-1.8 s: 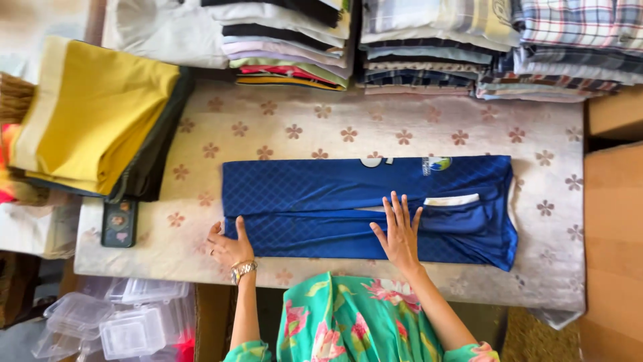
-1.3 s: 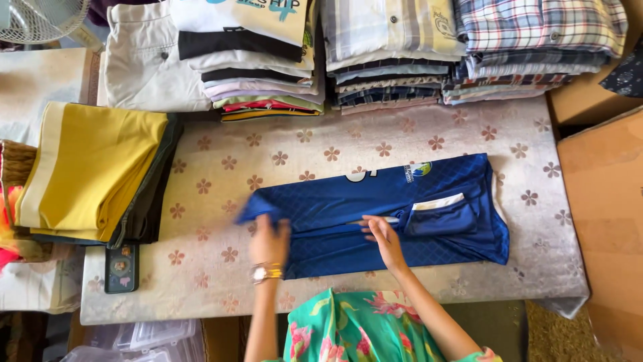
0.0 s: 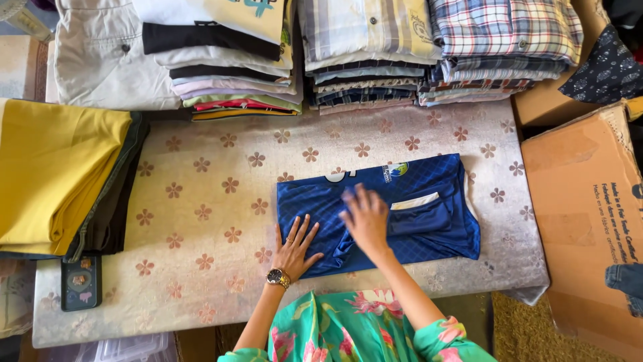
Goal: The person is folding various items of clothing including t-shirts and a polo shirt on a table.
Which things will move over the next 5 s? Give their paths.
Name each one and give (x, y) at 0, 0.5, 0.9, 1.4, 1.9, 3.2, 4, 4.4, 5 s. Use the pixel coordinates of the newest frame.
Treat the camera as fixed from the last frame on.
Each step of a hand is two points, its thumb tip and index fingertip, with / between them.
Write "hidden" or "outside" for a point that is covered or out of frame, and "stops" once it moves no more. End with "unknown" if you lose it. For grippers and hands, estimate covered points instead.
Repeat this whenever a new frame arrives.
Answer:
blue t-shirt with white collar: (378, 216) (381, 214) (381, 213) (375, 211) (378, 211) (370, 223) (366, 219) (372, 220) (411, 235)
left hand: (323, 254)/(316, 223) (375, 284)/(378, 249) (291, 189)/(294, 179) (319, 215)/(313, 191) (301, 234)/(278, 224) (359, 241)/(358, 221) (365, 247)/(357, 215) (410, 282)/(413, 254) (425, 227)/(429, 225)
right hand: (342, 212)/(346, 193) (344, 186)/(343, 165) (347, 187)/(358, 183) (329, 226)/(340, 196) (329, 256)/(341, 220) (400, 204)/(402, 192) (382, 220)/(395, 197) (433, 208)/(439, 195) (441, 239)/(446, 213)

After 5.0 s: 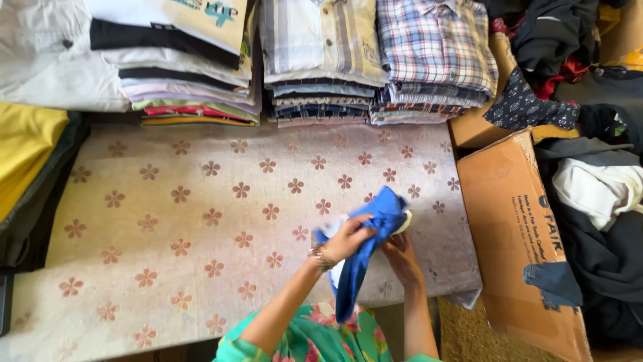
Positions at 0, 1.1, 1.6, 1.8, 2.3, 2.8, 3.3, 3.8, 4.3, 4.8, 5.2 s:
blue t-shirt with white collar: (364, 241) (310, 223) (315, 215) (315, 223) (314, 217) (313, 216) (320, 214) (336, 220) (249, 74) (184, 10) outside
left hand: (376, 232)/(381, 230) (287, 256)/(286, 241) (279, 203)/(273, 192) (277, 187)/(262, 175) (300, 208)/(291, 183) (345, 269)/(351, 237) (353, 237)/(360, 229) (322, 242)/(299, 215) (191, 113)/(189, 99) (108, 24)/(117, 31) outside
right hand: (391, 245)/(395, 222) (336, 207)/(337, 197) (367, 182)/(372, 172) (354, 190)/(361, 177) (337, 195)/(352, 172) (359, 245)/(373, 230) (365, 245)/(358, 239) (341, 215)/(355, 213) (303, 65)/(268, 42) (251, 14)/(236, 25) (231, 11)/(239, 4)

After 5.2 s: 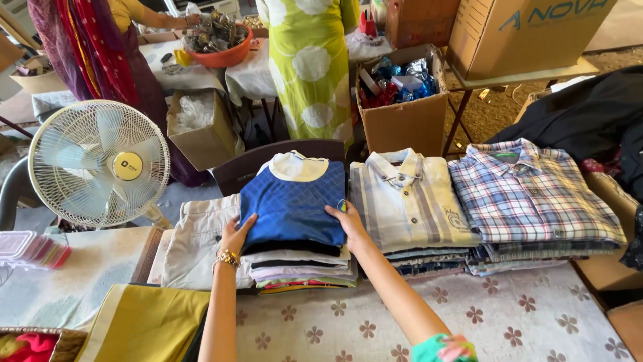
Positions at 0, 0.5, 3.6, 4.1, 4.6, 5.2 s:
blue t-shirt with white collar: (293, 203) (281, 211) (300, 187) stops
black polo shirt: (633, 156) (633, 156) outside outside outside outside
left hand: (249, 213)/(236, 207) (248, 186)/(244, 183) unknown
right hand: (326, 207)/(331, 197) (312, 226)/(327, 198) outside outside outside outside

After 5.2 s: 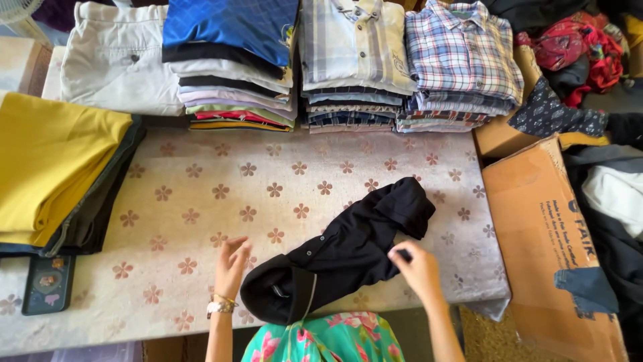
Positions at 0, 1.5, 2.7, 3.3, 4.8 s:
black polo shirt: (342, 251) (306, 191) (313, 218) stops
left hand: (250, 248)/(249, 239) (216, 149)/(198, 121) (184, 278)/(171, 283) (176, 298)/(160, 302) (270, 181)/(266, 165)
right hand: (389, 253)/(394, 247) (441, 178)/(452, 171) (433, 257)/(430, 244) (443, 271)/(441, 268) (376, 170)/(388, 156)

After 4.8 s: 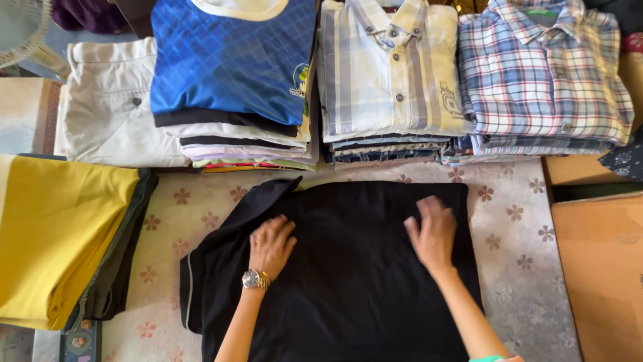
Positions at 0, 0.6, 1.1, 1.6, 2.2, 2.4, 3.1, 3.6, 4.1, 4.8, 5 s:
black polo shirt: (337, 271) (337, 277) (344, 272) (345, 258) (349, 260) (349, 252) (349, 247) (344, 264) (336, 262) (336, 236) (339, 242)
left hand: (287, 234)/(283, 218) (267, 220)/(249, 201) (225, 290)/(199, 278) outside/(216, 360) outside/(235, 356) (228, 359)/(223, 354) (220, 328)/(193, 325) outside (209, 345)/(186, 320) (196, 336)/(189, 331) (212, 315)/(193, 312)
right hand: (415, 216)/(432, 199) (411, 211)/(431, 185) (449, 291)/(477, 271) (463, 335)/(488, 326) (498, 343)/(501, 339) (495, 339)/(501, 339) (488, 348)/(490, 345) (492, 357)/(498, 350) (500, 340)/(507, 319) (483, 310)/(488, 305) (475, 299)/(483, 306)

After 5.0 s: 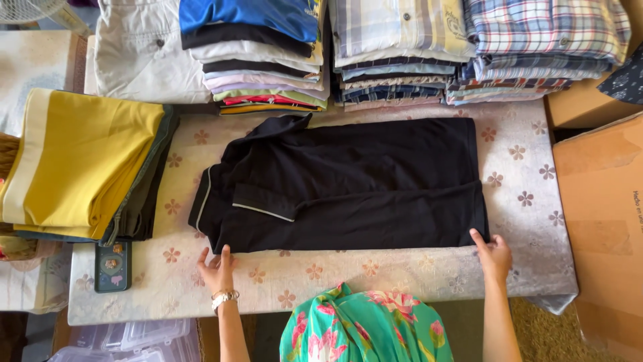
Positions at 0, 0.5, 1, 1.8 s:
black polo shirt: (344, 187) (342, 205) (344, 205) (330, 209)
left hand: (226, 249)/(208, 248) (218, 262)/(198, 262) (278, 226)/(254, 203) (274, 236)/(255, 216)
right hand: (473, 231)/(482, 239) (483, 259)/(498, 255) (438, 233)/(444, 224) (485, 224)/(502, 224)

